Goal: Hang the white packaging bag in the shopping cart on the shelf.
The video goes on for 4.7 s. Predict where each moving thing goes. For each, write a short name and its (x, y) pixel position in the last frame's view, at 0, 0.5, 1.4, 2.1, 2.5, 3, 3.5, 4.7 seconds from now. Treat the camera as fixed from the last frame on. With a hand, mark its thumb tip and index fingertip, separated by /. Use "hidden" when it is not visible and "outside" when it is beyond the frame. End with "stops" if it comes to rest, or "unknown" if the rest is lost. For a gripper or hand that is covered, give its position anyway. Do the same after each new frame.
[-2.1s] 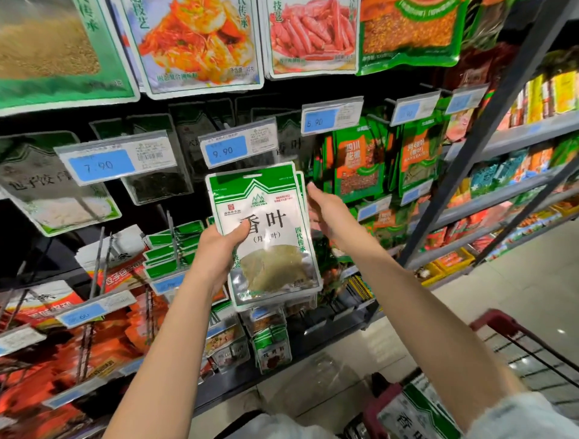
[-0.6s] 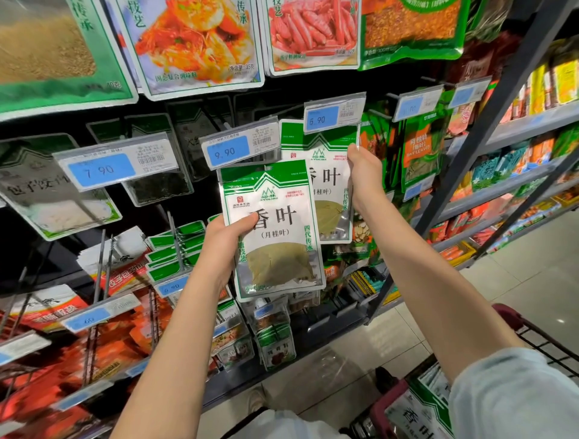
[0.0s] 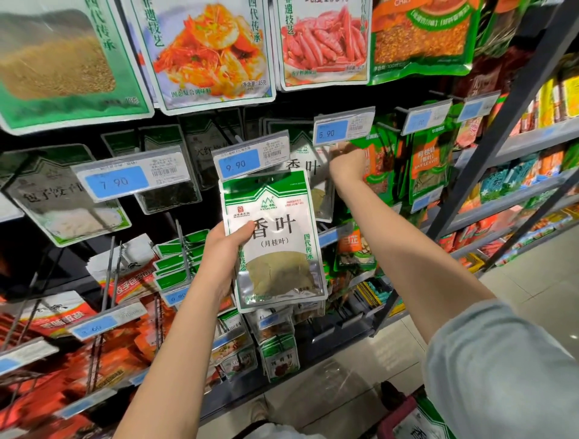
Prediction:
white-green bay leaf packet: (306, 170) (304, 157) hidden hidden hidden hidden hidden hidden
white-green bay leaf packet: (273, 238) (315, 227) (328, 191) (324, 194) (324, 193) (322, 189) (310, 172) hidden
left hand: (253, 224)/(255, 214) (295, 210)/(301, 207) (302, 172)/(301, 191) (296, 170)/(290, 196) (294, 168)/(289, 197) (295, 164)/(297, 185) (281, 175)/(273, 179) outside
right hand: (339, 154)/(336, 150) (345, 185)/(335, 185) (350, 145)/(351, 139) (347, 151)/(358, 146) (349, 150)/(345, 152) (347, 148)/(343, 151) (331, 163)/(337, 160) outside

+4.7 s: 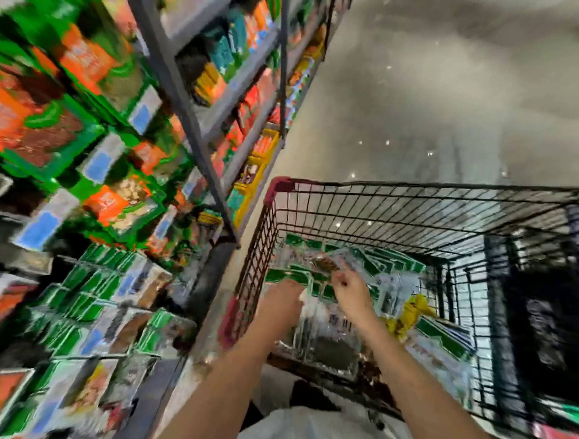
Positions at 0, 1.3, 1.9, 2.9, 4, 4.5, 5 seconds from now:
white-green bay leaf packet: hidden hidden hidden hidden (246, 218) (153, 242) outside
white-green bay leaf packet: (333, 330) (326, 306) (285, 307) (320, 283) (190, 264) (39, 314) outside
left hand: (298, 300)/(299, 288) (291, 292)/(286, 291) (281, 304)/(278, 304) (315, 258)/(290, 259) (172, 237)/(162, 228) (1, 287)/(4, 278) outside
right hand: (334, 277)/(330, 276) (337, 300)/(339, 297) (298, 299)/(316, 295) (342, 274)/(353, 269) (231, 209)/(229, 206) (135, 193)/(160, 189) outside

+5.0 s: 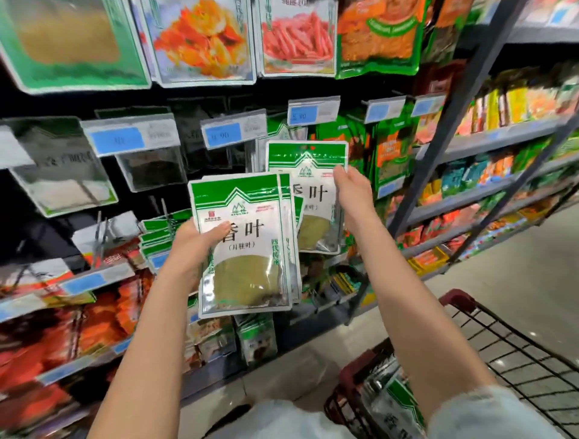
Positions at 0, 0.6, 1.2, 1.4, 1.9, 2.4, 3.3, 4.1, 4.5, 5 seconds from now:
white-green bay leaf packet: (309, 195) (300, 170) (305, 168) (299, 167) (279, 152) (285, 142) hidden hidden hidden hidden
white-green bay leaf packet: hidden (286, 198) (283, 193) (284, 194) (279, 187) (315, 193) (312, 135) (294, 97) stops
white-green bay leaf packet: hidden hidden hidden hidden hidden hidden (290, 206) (289, 199) (308, 199) (302, 188)
white-green bay leaf packet: (241, 244) (237, 232) (236, 231) (236, 232) (231, 235) (257, 224) (248, 221) (250, 212) (267, 206) (261, 199)
left hand: (231, 225)/(227, 217) (228, 211)/(225, 204) (226, 210)/(224, 201) (226, 211)/(224, 202) (221, 214)/(218, 206) (247, 205)/(243, 201) (235, 198)/(228, 201) (236, 194)/(235, 196) (256, 187)/(255, 186) (245, 182)/(241, 181)
right hand: (335, 165)/(336, 166) (320, 145)/(317, 152) (327, 146)/(323, 156) (320, 140)/(320, 151) (314, 146)/(313, 144) (303, 198)/(297, 200) (329, 142)/(322, 157) (310, 154)/(306, 159) (295, 167)/(300, 173) (311, 154)/(320, 162)

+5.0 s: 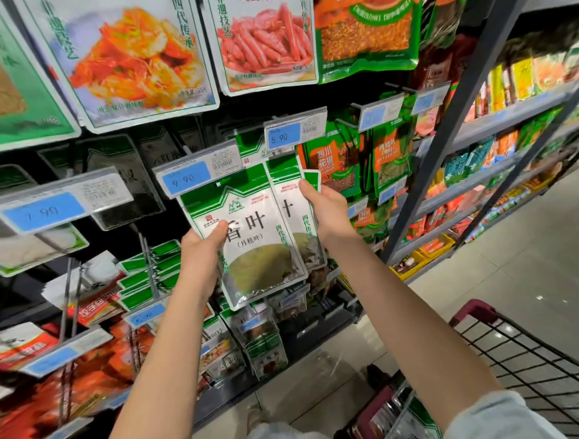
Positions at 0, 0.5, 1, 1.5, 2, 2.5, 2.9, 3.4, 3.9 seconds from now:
white-green bay leaf packet: (312, 213) (307, 214) (303, 195) (299, 187) (279, 171) (267, 150) hidden hidden hidden
white-green bay leaf packet: (293, 215) (295, 216) (286, 224) (289, 227) (285, 228) (306, 209) (308, 194) (305, 190) (286, 170)
white-green bay leaf packet: (246, 234) (259, 231) (241, 238) (245, 242) (240, 246) (263, 232) (257, 239) (253, 240) (250, 241)
left hand: (225, 219)/(221, 217) (237, 219)/(232, 209) (222, 222)/(219, 216) (225, 225)/(222, 215) (219, 228)/(216, 219) (240, 220)/(240, 212) (232, 218)/(234, 219) (229, 218)/(230, 223) (229, 222)/(230, 219)
right hand: (298, 177)/(310, 179) (304, 183)/(301, 184) (321, 145)/(326, 151) (318, 146)/(322, 164) (311, 152)/(306, 146) (305, 179)/(300, 181) (322, 152)/(320, 155) (320, 148)/(321, 147) (312, 156)/(309, 153)

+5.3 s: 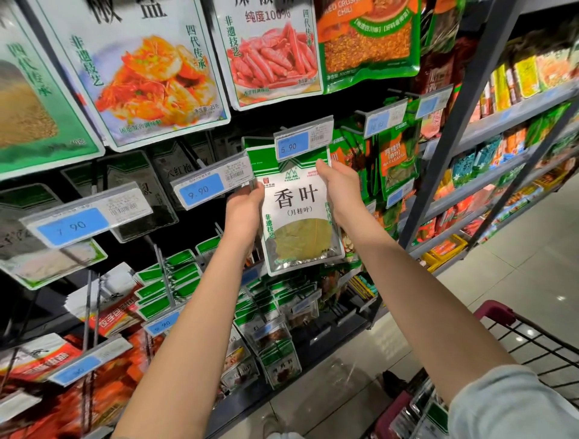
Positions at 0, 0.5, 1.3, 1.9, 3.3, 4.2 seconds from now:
white-green bay leaf packet: (295, 205) (295, 206) (286, 200) (285, 197) (297, 201) (275, 184)
left hand: (264, 183)/(267, 197) (264, 183)/(265, 195) (255, 173)/(258, 180) (254, 177)/(261, 191) (261, 168)/(263, 194) (253, 191)/(239, 178)
right hand: (314, 157)/(325, 155) (313, 160)/(317, 167) (313, 163)/(306, 164) (313, 163)/(319, 178) (320, 162)/(320, 174) (292, 177)/(310, 151)

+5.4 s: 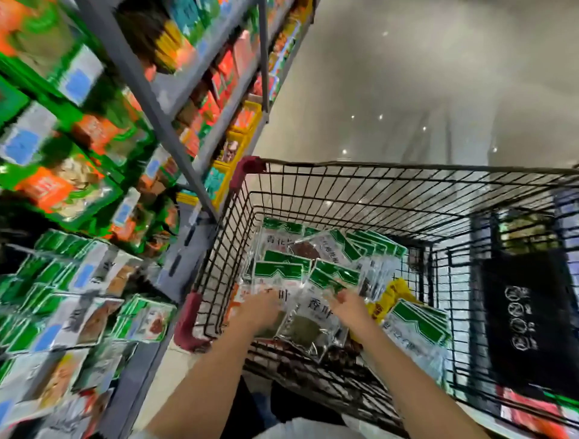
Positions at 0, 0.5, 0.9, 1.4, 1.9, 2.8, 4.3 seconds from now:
bunch of white-green bay leaf packets: (318, 308) (319, 311) (314, 308) (338, 303) (298, 302) (293, 277) outside
bunch of white-green bay leaf packets: (275, 288) (278, 295) (273, 299) (276, 298) (263, 294) (263, 248) outside
left hand: (274, 309)/(275, 304) (270, 297)/(265, 292) (271, 297)/(264, 298) (255, 292)/(250, 295) (274, 270)/(263, 282) (281, 240)/(262, 237) outside
right hand: (330, 297)/(333, 303) (329, 306)/(346, 307) (329, 304)/(327, 296) (354, 295)/(352, 295) (310, 285)/(310, 288) (311, 256)/(317, 252) outside

